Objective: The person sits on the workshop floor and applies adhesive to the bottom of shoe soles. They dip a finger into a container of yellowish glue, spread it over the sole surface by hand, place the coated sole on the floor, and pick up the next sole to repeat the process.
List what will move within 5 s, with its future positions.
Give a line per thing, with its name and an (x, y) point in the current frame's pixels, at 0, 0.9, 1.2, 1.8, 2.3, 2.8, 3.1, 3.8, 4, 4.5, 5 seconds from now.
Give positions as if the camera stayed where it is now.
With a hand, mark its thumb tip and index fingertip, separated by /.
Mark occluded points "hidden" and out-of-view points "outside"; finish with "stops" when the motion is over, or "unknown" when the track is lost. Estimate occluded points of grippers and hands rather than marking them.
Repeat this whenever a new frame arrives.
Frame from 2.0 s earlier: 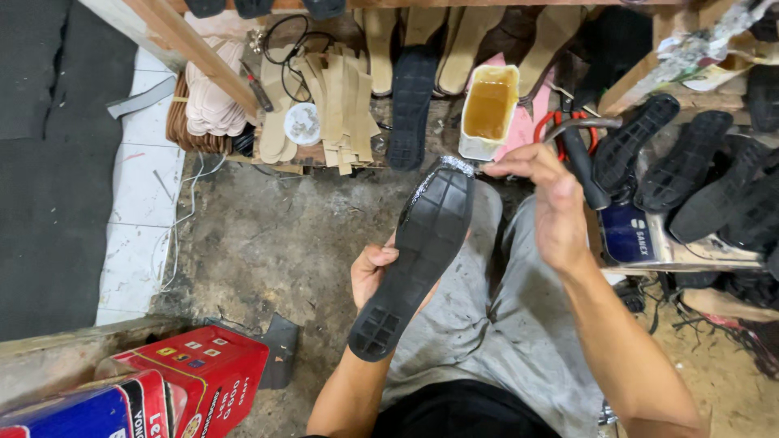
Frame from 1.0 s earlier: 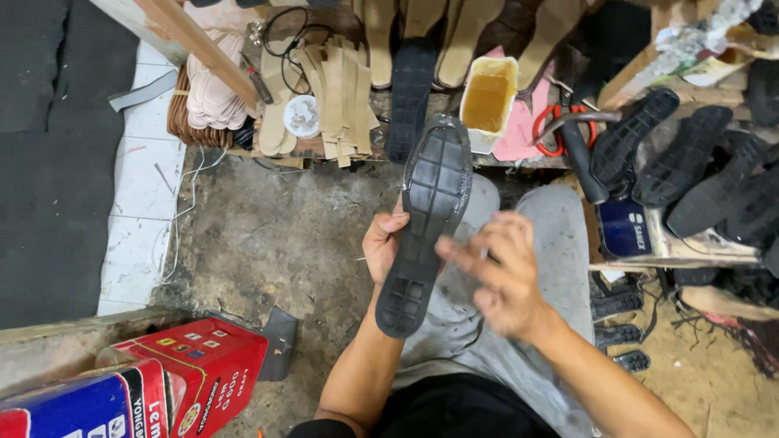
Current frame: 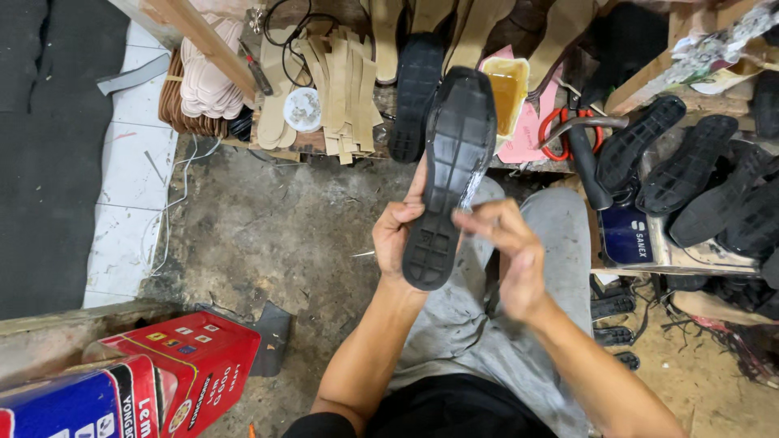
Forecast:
black rubber shoe sole: (450, 178) (412, 165) (368, 218) (396, 266) (415, 260) (406, 252) (401, 237) (450, 228) (437, 218) (419, 206) (417, 206)
left hand: (408, 209)/(435, 148) (411, 204)/(385, 117) (375, 237)/(349, 172) (374, 211)/(420, 178) (380, 201)/(444, 175) (384, 205)/(417, 178) (369, 218)/(409, 173) (396, 220)/(457, 169) (388, 208)/(445, 150) (379, 187)/(417, 142) (375, 183)/(418, 143)
right hand: (531, 255)/(459, 220) (495, 320)/(474, 251) (477, 270)/(494, 183) (482, 135)/(497, 118) (521, 267)/(471, 214) (498, 147)/(500, 124) (484, 131)/(496, 120) (534, 260)/(483, 204) (498, 319)/(448, 271) (483, 296)/(443, 257) (498, 126)/(502, 130)

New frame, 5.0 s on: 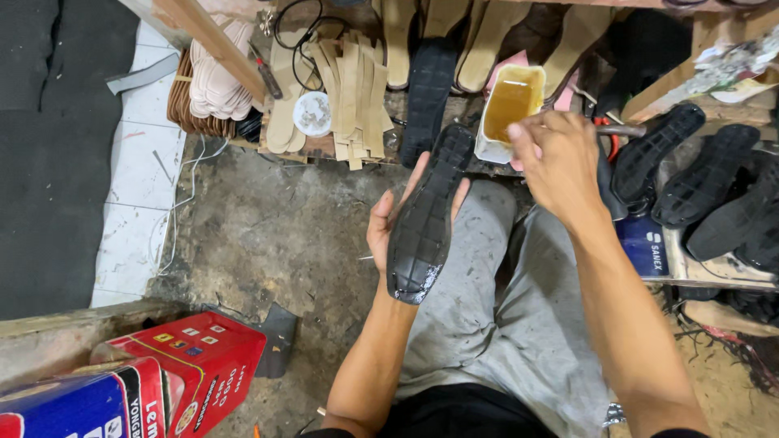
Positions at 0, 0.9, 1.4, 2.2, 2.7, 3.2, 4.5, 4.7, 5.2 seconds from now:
black rubber shoe sole: (428, 215) (484, 238) (545, 264) (593, 437) outside outside hidden hidden hidden
black rubber shoe sole: (427, 101) (427, 101) (427, 101) (427, 101) (427, 101) (427, 101) (385, 175) (392, 264) (422, 235)
left hand: (387, 192)/(430, 151) (444, 225)/(490, 171) (514, 265)/(539, 199) (533, 385)/(569, 387) (542, 388)/(572, 386) (522, 293)/(546, 272) (383, 183)/(342, 163) (351, 200)/(382, 187) (389, 221)/(426, 187)
right hand: (511, 134)/(515, 137) (557, 189)/(533, 152) (556, 287)/(603, 232) (620, 432)/outside outside (570, 319)/(594, 306) (507, 228)/(531, 189) (502, 183)/(527, 141) (506, 151)/(523, 147)

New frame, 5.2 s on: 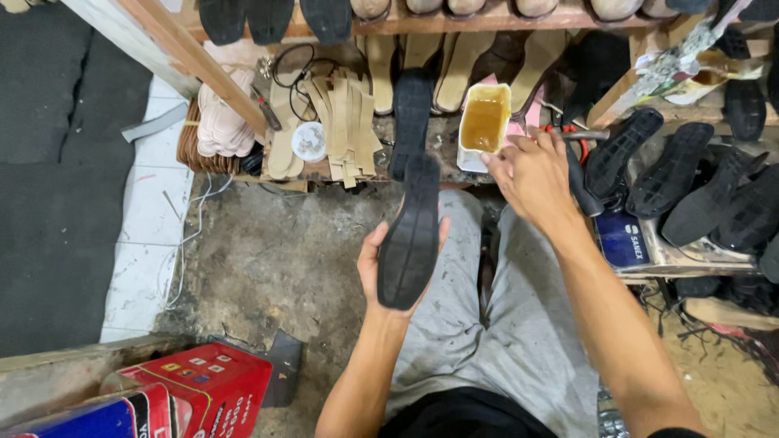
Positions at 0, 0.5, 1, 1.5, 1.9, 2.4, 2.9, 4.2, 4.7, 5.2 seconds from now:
black rubber shoe sole: (410, 234) (460, 191) (449, 178) (410, 249) (409, 270) (425, 265) (424, 249) (468, 190) (409, 179) (403, 253)
left hand: (381, 226)/(414, 194) (419, 191)/(464, 164) (410, 186)/(429, 132) (367, 206)/(398, 174) (374, 260)/(421, 218) (386, 254)/(433, 225) (387, 234)/(420, 215) (422, 220)/(446, 162) (403, 218)/(368, 142) (379, 204)/(420, 178)
right hand: (486, 160)/(502, 157) (541, 279)/(482, 224) (514, 315)/(476, 244) (489, 228)/(510, 165) (475, 142)/(482, 134) (544, 228)/(476, 191) (473, 310)/(439, 263) (518, 299)/(469, 246) (493, 324)/(468, 262) (477, 196)/(485, 136)

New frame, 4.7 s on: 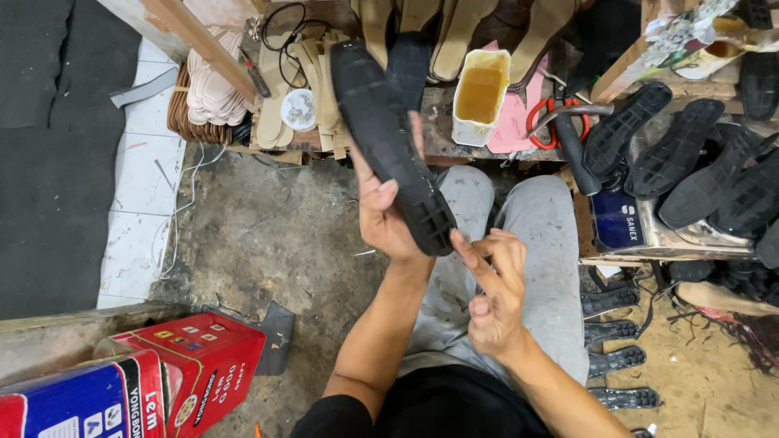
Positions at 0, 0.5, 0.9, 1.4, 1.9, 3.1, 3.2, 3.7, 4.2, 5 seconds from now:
black rubber shoe sole: (392, 148) (388, 230) (388, 242) (403, 234) (417, 220) (430, 168) (433, 172) (438, 211) (454, 218) (565, 341)
left hand: (388, 191)/(354, 109) (366, 176)/(411, 150) (357, 192)/(407, 158) (371, 184)/(432, 149) (391, 169)/(449, 138) (372, 149)/(435, 116) (372, 155)/(438, 123) (373, 187)/(454, 154) (423, 186)/(479, 172) (495, 226)/(503, 202)
right hand: (475, 301)/(455, 238) (470, 171)/(481, 108) (472, 132)/(489, 119) (503, 236)/(460, 190) (488, 240)/(457, 199) (453, 272)/(407, 230) (475, 245)/(441, 202) (492, 213)/(474, 162) (508, 264)/(561, 218) (589, 340)/(602, 354)

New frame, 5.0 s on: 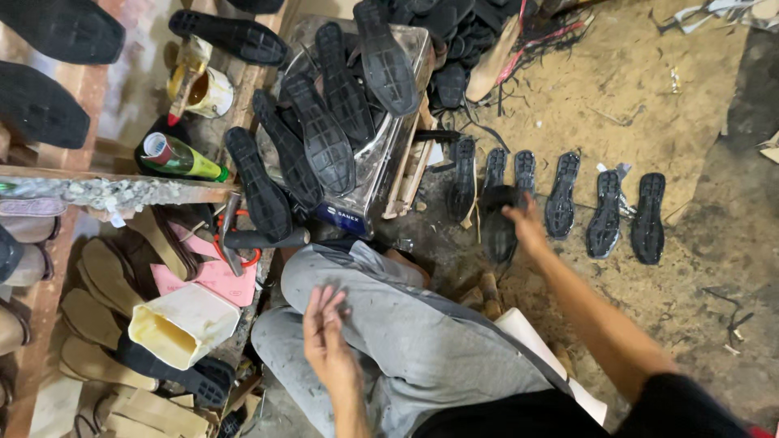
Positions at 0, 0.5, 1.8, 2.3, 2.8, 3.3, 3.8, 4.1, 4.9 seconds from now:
black rubber shoe sole: (499, 223) (527, 90) stops
black rubber shoe sole: (174, 371) (174, 371) outside outside outside outside outside outside outside
left hand: (332, 315)/(316, 290) (328, 326)/(317, 305) outside outside outside outside outside outside outside
right hand: (502, 204)/(526, 186) (522, 141)/(561, 124) (317, 299)/(278, 264) (223, 317)/(216, 292) outside/(229, 420) outside/(269, 436) (282, 370)/(225, 309) (204, 323)/(179, 297) (248, 424)/(233, 409)

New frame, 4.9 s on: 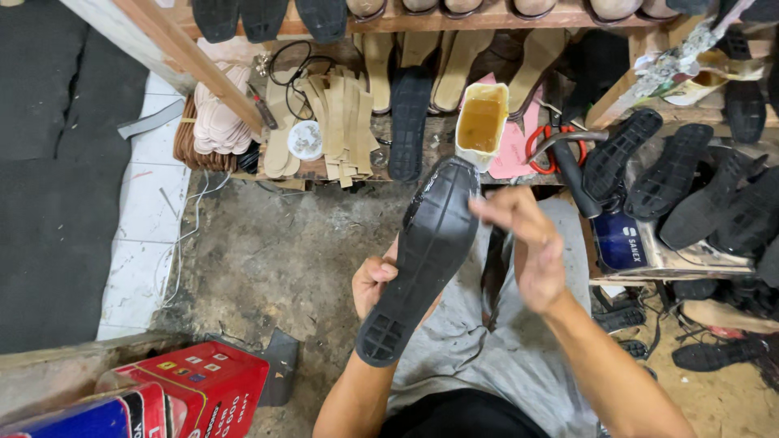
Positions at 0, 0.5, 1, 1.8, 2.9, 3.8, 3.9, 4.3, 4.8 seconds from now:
black rubber shoe sole: (421, 259) (425, 243) (406, 218) (443, 184) (371, 226) (418, 260) (418, 259) (410, 259) (408, 230)
left hand: (384, 270)/(426, 224) (393, 250)/(424, 201) (377, 230)/(404, 184) (402, 224)/(427, 160) (360, 236)/(344, 177) (378, 215)/(432, 180) (380, 213)/(435, 177) (380, 217)/(407, 182) (367, 225)/(408, 175)
right hand: (563, 248)/(474, 207) (489, 321)/(446, 258) (476, 155)/(479, 141) (514, 292)/(448, 261) (479, 263)/(487, 189) (515, 231)/(468, 194) (506, 255)/(459, 215) (480, 261)/(451, 239) (480, 148)/(493, 141)

